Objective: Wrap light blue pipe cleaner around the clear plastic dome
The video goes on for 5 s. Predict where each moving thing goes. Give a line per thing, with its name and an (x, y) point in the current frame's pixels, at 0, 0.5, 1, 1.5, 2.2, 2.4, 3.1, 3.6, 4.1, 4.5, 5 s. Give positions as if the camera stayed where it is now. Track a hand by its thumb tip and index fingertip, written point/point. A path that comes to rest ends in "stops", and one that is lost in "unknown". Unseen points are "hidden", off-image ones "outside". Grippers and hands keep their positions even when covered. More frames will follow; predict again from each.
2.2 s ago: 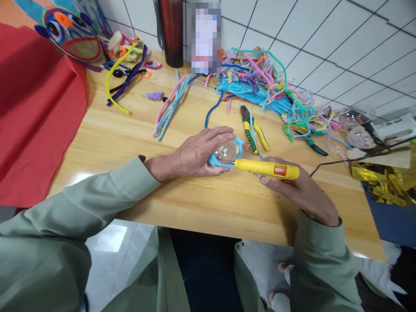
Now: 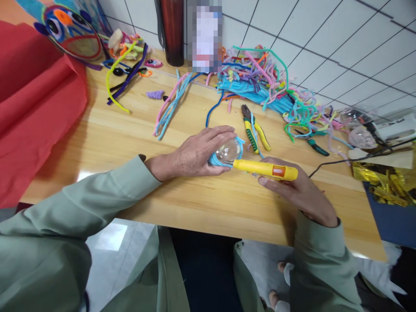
yellow hot glue gun: (266, 170) (262, 171) (263, 170) (262, 170) (263, 169) (260, 170) (265, 169) (264, 169) (262, 171) (313, 155) (288, 158)
right hand: (255, 180)/(260, 181) (254, 180)/(258, 181) (254, 177)/(258, 181) (251, 180)/(257, 182) (252, 178)/(258, 181) (251, 179)/(257, 182) (254, 177)/(258, 180) (253, 178)/(256, 180) (253, 178)/(255, 179) (295, 163)/(296, 163) (296, 168)/(292, 154)

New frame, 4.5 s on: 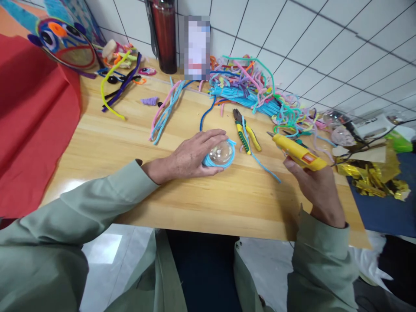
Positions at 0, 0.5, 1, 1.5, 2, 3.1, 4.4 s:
yellow hot glue gun: (298, 153) (279, 158) stops
right hand: (283, 161)/(284, 162) (286, 167)/(282, 153) (235, 163)/(235, 160) (228, 161)/(233, 150) (227, 162)/(233, 143) (230, 158)/(232, 143) (235, 151)/(232, 146)

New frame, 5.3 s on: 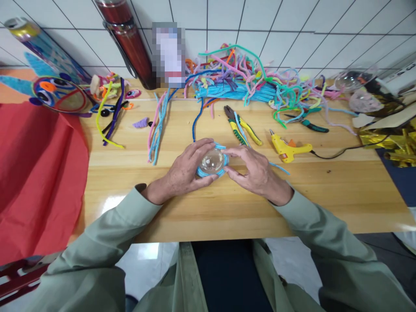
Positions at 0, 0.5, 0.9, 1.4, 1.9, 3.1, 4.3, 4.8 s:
right hand: (226, 166)/(220, 154) (223, 169)/(220, 154) (222, 170)/(222, 153) (222, 171)/(224, 152) (222, 170)/(224, 156) (222, 165)/(221, 153) (220, 171)/(221, 153) (219, 172)/(220, 155)

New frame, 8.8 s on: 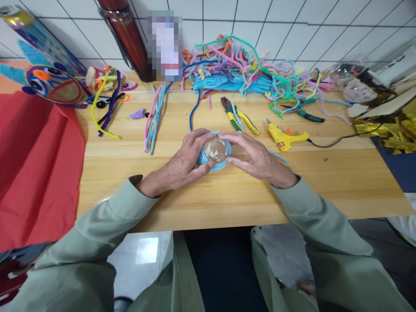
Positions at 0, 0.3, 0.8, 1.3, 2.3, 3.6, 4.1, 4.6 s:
clear plastic dome wrapped with light blue pipe cleaner: (215, 152) (214, 152) (216, 150) (216, 151) (218, 154) (221, 157) stops
left hand: (214, 165)/(220, 135) (213, 164)/(220, 135) (218, 163)/(215, 133) (214, 163)/(216, 136) (214, 165)/(217, 139) (209, 158)/(217, 143) (215, 161)/(218, 144) (217, 166)/(220, 144)
right hand: (224, 161)/(215, 140) (223, 162)/(214, 138) (222, 162)/(214, 136) (223, 163)/(213, 138) (217, 167)/(212, 140) stops

